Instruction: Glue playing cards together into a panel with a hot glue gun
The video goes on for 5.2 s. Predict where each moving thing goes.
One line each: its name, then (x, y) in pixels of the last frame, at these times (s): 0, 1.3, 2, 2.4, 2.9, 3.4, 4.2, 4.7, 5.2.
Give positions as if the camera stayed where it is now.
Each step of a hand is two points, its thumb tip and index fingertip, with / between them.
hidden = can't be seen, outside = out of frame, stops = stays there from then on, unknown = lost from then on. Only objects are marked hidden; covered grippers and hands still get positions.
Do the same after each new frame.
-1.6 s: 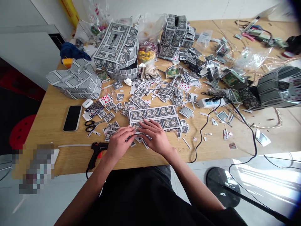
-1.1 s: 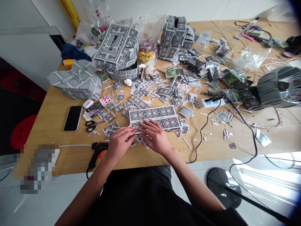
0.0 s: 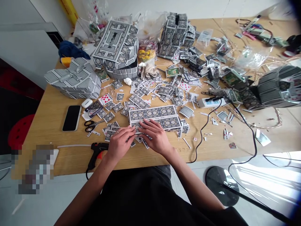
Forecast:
right hand: (140, 134)/(136, 130) (140, 134)/(136, 130) (141, 134)/(136, 130) (140, 134)/(136, 130) (140, 134)/(137, 130) (142, 134)/(137, 131) (144, 134)/(137, 130) (146, 131)/(141, 132) (148, 130)/(145, 130)

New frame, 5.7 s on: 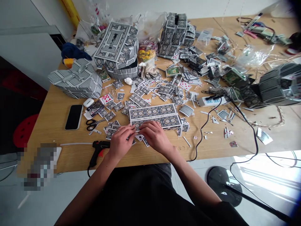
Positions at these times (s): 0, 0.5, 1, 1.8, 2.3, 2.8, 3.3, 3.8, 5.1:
left hand: (136, 132)/(138, 132) (136, 133)/(138, 132) (136, 134)/(138, 132) (128, 136)/(131, 131) (120, 129)/(122, 126) (136, 132)/(138, 130) (136, 133)/(138, 131) (92, 145)/(87, 152) (104, 152)/(98, 154)
right hand: (142, 131)/(139, 133) (188, 118)/(185, 124) (181, 120)/(177, 119) (181, 118)/(188, 107) (148, 127)/(146, 122) (140, 132)/(139, 130) (139, 131)/(139, 130) (164, 123)/(160, 124) (158, 131)/(161, 119)

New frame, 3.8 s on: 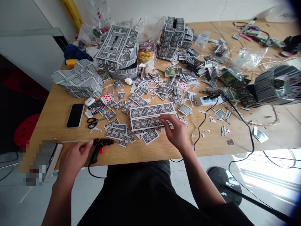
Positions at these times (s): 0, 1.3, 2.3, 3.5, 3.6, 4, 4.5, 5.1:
black hot glue gun: (99, 146) (98, 146) (138, 127) (143, 128) (142, 128) (140, 130) (136, 132) (134, 132)
left hand: (93, 142)/(87, 149) (104, 149)/(99, 151) (138, 133)/(134, 137) (140, 135)/(135, 139) (139, 135)/(135, 140) (137, 137)/(136, 135) (134, 138)/(132, 137) (131, 138)/(129, 139)
right hand: (163, 120)/(159, 121) (157, 129)/(160, 117) (151, 131)/(151, 123) stops

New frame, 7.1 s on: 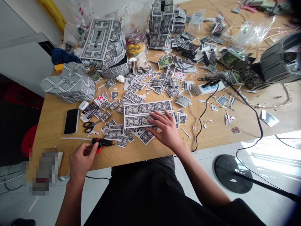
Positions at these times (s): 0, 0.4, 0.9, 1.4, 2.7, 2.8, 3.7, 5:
left hand: (98, 144)/(93, 149) (98, 138)/(95, 142) (141, 128)/(144, 124) stops

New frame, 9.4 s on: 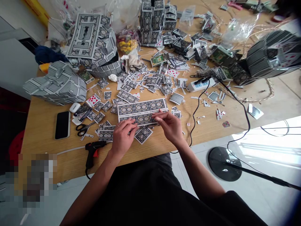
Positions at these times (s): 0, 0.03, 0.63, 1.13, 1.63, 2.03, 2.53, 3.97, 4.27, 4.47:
right hand: (155, 117)/(156, 120) (156, 116)/(157, 119) (217, 99)/(208, 107) (168, 163)/(175, 167) (161, 134)/(160, 139) (148, 138)/(153, 136) (156, 137)/(153, 146) (199, 145)/(210, 148) unknown

